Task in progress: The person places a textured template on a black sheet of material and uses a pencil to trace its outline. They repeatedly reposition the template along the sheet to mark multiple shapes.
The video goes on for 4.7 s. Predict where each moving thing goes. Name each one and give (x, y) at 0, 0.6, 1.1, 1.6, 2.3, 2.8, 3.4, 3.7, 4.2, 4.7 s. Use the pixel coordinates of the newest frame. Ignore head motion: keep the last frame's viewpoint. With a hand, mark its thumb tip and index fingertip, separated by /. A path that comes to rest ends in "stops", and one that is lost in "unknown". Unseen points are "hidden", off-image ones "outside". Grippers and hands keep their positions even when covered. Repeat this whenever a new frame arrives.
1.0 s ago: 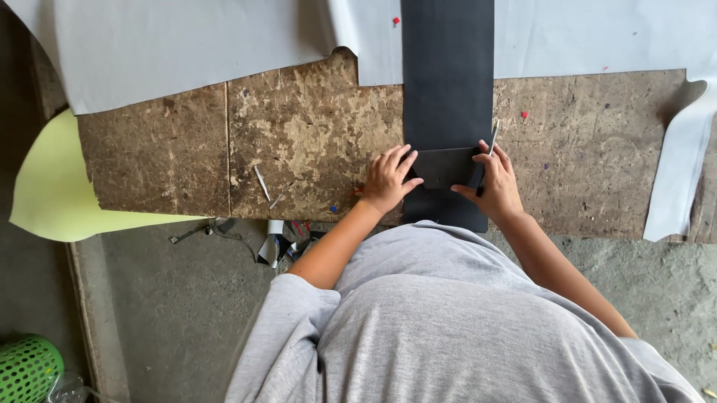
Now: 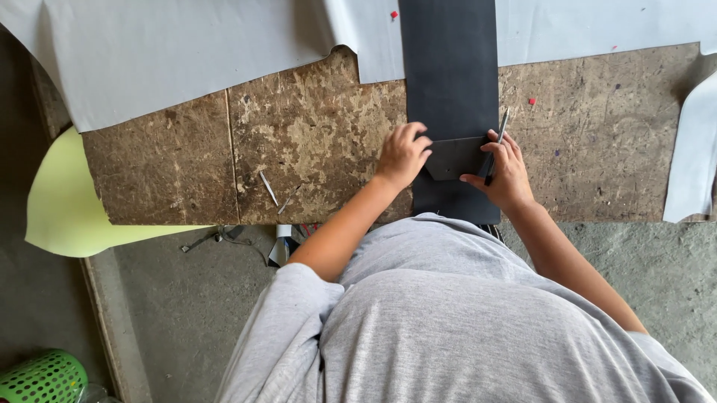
black textured trapezoid template: (456, 158) (462, 158) (467, 149) (461, 152) (455, 151) (453, 153) (464, 151) (465, 174) (455, 168) (451, 163)
black and silver pencil: (495, 143) (497, 173) (439, 172) (461, 189) (515, 150) (523, 144) (483, 118) (496, 141) (510, 174) (505, 166)
left hand: (430, 151)/(430, 143) (441, 157)/(469, 143) (459, 151)/(458, 132) (454, 157)/(451, 137) (433, 150)/(460, 135) (422, 170)/(430, 129) (439, 170)/(441, 154) (429, 175)/(430, 173) (414, 187)/(418, 178) (413, 183)/(417, 178)
right hand: (459, 180)/(485, 148) (493, 176)/(490, 158) (428, 169)/(426, 163) (453, 189)/(443, 184) (509, 150)/(500, 144) (505, 146)/(510, 141) (491, 171)/(477, 134) (482, 180)/(492, 149) (483, 190)/(499, 182) (479, 180)/(495, 174)

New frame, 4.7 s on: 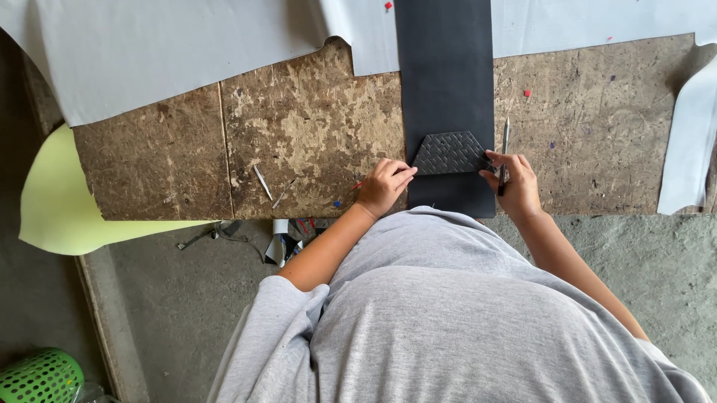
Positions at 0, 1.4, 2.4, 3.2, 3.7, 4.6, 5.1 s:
black textured trapezoid template: (450, 154) (454, 153) (453, 152) (454, 147) (435, 150) (451, 150) (467, 158)
black and silver pencil: (504, 157) (509, 157) (508, 155) (513, 145) (444, 130) (497, 127) (583, 193)
left hand: (412, 175)/(416, 170) (414, 173)/(418, 169) (415, 173)/(419, 170) (457, 187)/(463, 160) (455, 177)/(460, 162) (458, 175)/(454, 161) (452, 176)/(462, 138)
right hand: (478, 171)/(494, 165) (483, 168)/(499, 165) (483, 168)/(497, 163) (494, 162)/(499, 150) (425, 135)/(429, 150) (486, 122)/(488, 127) (569, 192)/(563, 187)

